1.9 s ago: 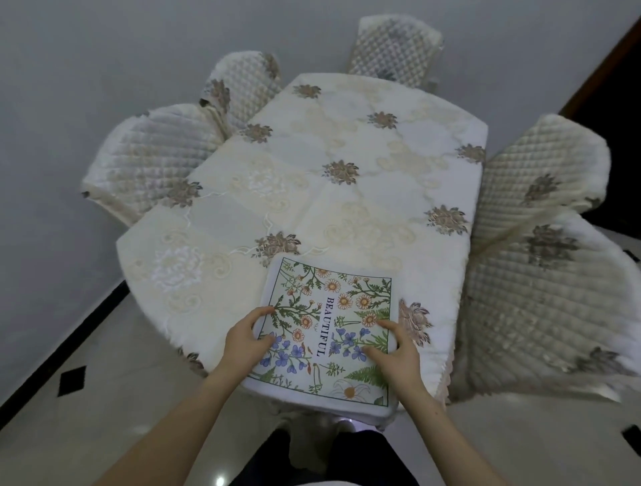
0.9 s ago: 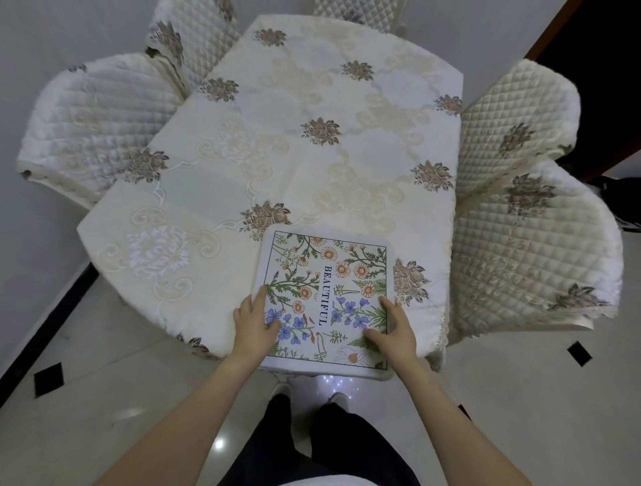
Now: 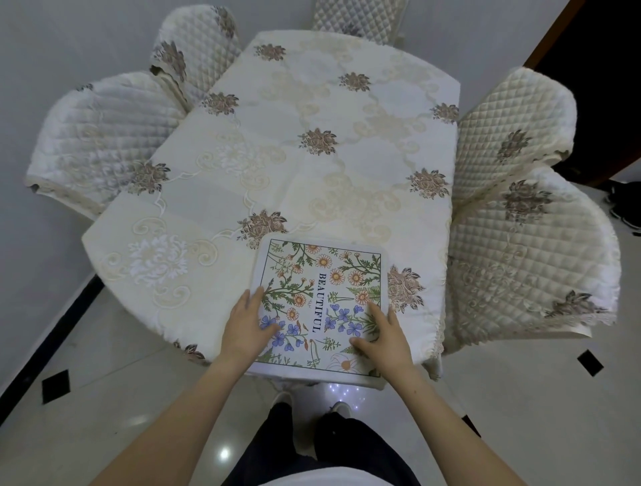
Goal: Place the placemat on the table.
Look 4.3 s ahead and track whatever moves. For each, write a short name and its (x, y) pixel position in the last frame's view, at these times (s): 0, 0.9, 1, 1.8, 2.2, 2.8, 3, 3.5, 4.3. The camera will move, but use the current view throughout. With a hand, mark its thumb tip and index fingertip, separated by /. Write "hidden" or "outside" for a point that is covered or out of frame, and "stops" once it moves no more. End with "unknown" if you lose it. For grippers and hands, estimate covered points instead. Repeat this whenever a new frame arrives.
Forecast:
white wildflower placemat printed BEAUTIFUL: (317, 303) (315, 299) (307, 295) (161, 325) (107, 289) (151, 211) (165, 198) (176, 193) (178, 194)
left hand: (278, 321)/(258, 286) (260, 322)/(261, 289) (251, 321)/(252, 287) (90, 394)/(64, 357) (17, 329)/(9, 289) (86, 219)/(94, 193) (103, 201)/(113, 177) (118, 193)/(130, 175) (161, 184)/(170, 172)
right hand: (351, 337)/(369, 300) (366, 323)/(371, 294) (361, 317)/(366, 287) (232, 314)/(225, 284) (171, 299)/(175, 270) (192, 230)/(200, 209) (199, 215)/(208, 197) (202, 210)/(210, 193) (188, 183)/(205, 170)

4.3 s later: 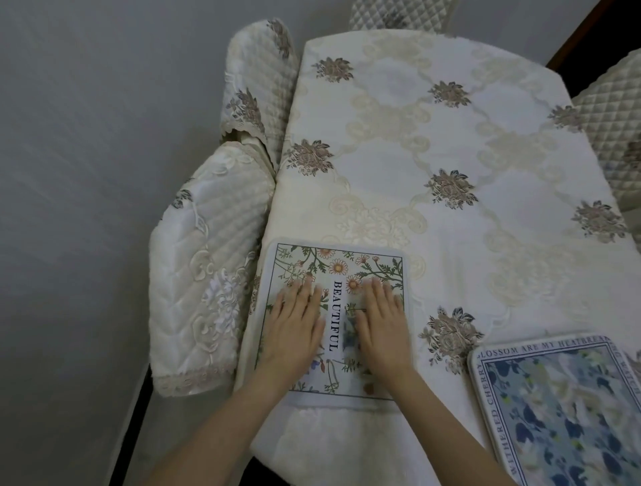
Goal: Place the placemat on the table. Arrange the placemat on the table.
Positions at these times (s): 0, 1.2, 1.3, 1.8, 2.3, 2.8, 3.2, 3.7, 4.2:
blue floral placemat with lettered border: (576, 421) (576, 421) (576, 421) (576, 421) (576, 421) (576, 421) (570, 443) (545, 427) (555, 429)
left hand: (320, 316)/(314, 287) (327, 339)/(323, 305) (310, 337)/(305, 303) (285, 337)/(276, 303) (362, 372)/(364, 347) (508, 435)/(508, 397) (590, 463)/(593, 421) (540, 463)/(521, 414) (550, 480)/(541, 432)
right hand: (360, 308)/(368, 279) (334, 336)/(341, 306) (340, 337)/(347, 306) (373, 343)/(384, 310) (447, 397)/(453, 364) (597, 478)/(597, 442) outside outside outside

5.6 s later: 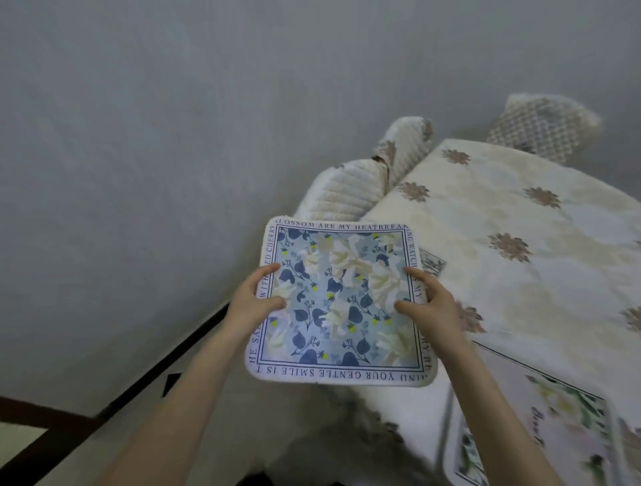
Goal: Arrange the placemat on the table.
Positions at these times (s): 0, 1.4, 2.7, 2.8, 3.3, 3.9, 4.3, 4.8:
blue floral placemat with lettered border: (340, 294) (287, 138) (420, 123) (428, 126) (468, 141) (451, 185) stops
left hand: (284, 305)/(283, 264) (248, 122)/(254, 103) (404, 94)/(420, 85) (412, 98)/(429, 89) (463, 113)/(483, 108) (455, 159)/(473, 162) (455, 166)/(471, 170) (454, 169)/(467, 177)
right hand: (396, 307)/(402, 270) (311, 140)/(323, 122) (428, 126)/(449, 122) (434, 129)/(455, 124) (461, 142)/(483, 140) (445, 183)/(462, 189) (437, 187)/(453, 197) (448, 180)/(460, 189)

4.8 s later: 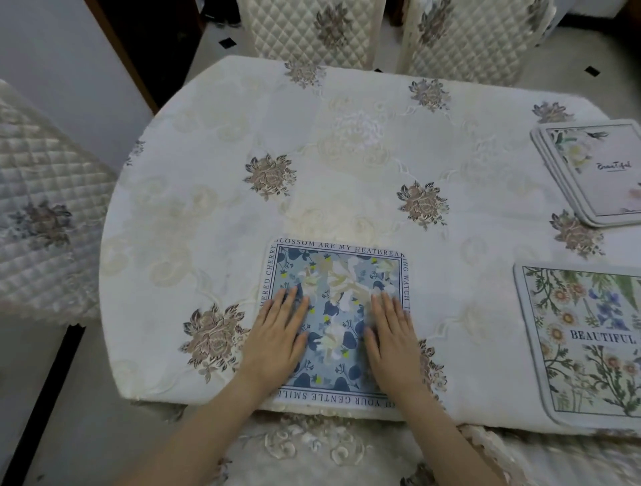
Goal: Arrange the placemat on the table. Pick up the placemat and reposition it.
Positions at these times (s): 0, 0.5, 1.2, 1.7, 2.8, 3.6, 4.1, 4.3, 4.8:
left hand: (306, 328)/(303, 296) (321, 273)/(316, 244) (297, 275)/(287, 243) (313, 354)/(315, 320) (340, 336)/(335, 294) outside/(432, 452) outside/(621, 450) outside outside
right hand: (368, 325)/(375, 295) (326, 273)/(334, 247) (372, 278)/(386, 252) (323, 348)/(332, 317) (405, 341)/(408, 301) outside outside outside outside

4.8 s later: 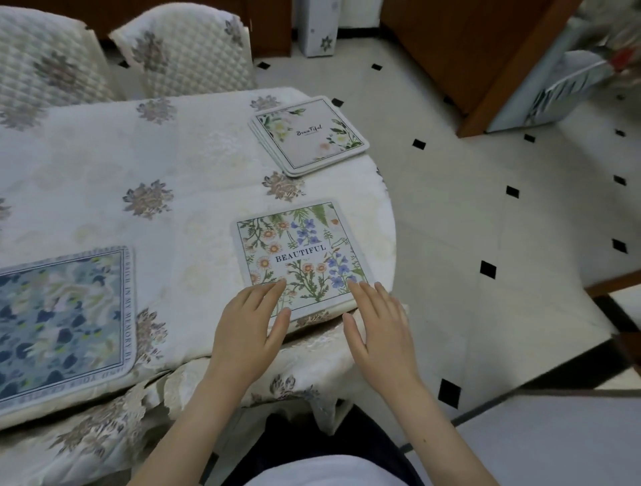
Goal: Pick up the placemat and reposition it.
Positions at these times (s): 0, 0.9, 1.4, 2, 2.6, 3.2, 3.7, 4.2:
left hand: (287, 306)/(285, 285) (479, 221)/(456, 213) (442, 143)/(424, 143) (384, 95)/(369, 100) (352, 79)/(332, 93) (331, 134)/(317, 144) (336, 139)/(324, 149) (335, 134)/(322, 137)
right hand: (347, 313)/(351, 279) (509, 222)/(491, 208) (466, 146)/(455, 133) (400, 84)/(387, 77) (339, 62)/(322, 59) (304, 95)/(291, 100) (303, 103)/(293, 107) (307, 95)/(295, 96)

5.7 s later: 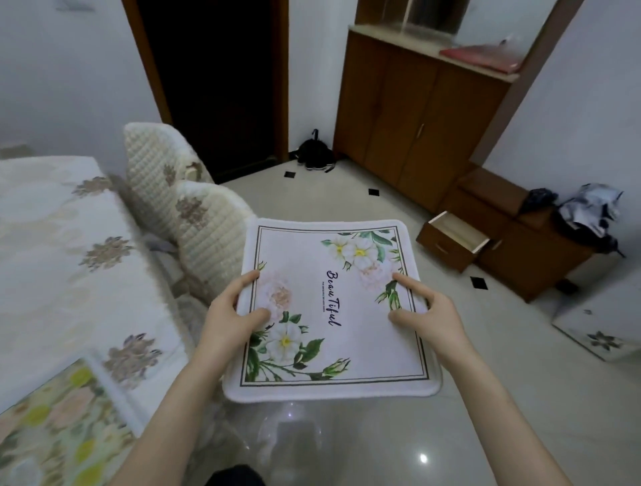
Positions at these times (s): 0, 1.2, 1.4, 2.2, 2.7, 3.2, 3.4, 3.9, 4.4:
pale pink placemat with roses and Beautiful script: (332, 300) (315, 144) (301, 124) (200, 89) (152, 81) (111, 79) (85, 83) (24, 97) outside
left hand: (264, 315)/(261, 275) (288, 148)/(281, 131) (279, 129)/(268, 115) (184, 96)/(169, 82) (142, 87)/(125, 76) (111, 83)/(91, 75) (88, 89)/(66, 82) (35, 101)/(9, 97) outside
right hand: (393, 317)/(391, 275) (345, 140)/(340, 124) (329, 118)/(322, 103) (223, 83)/(213, 70) (170, 74)/(157, 63) (124, 69)/(106, 60) (96, 72)/(77, 64) (28, 82)/(3, 74) outside

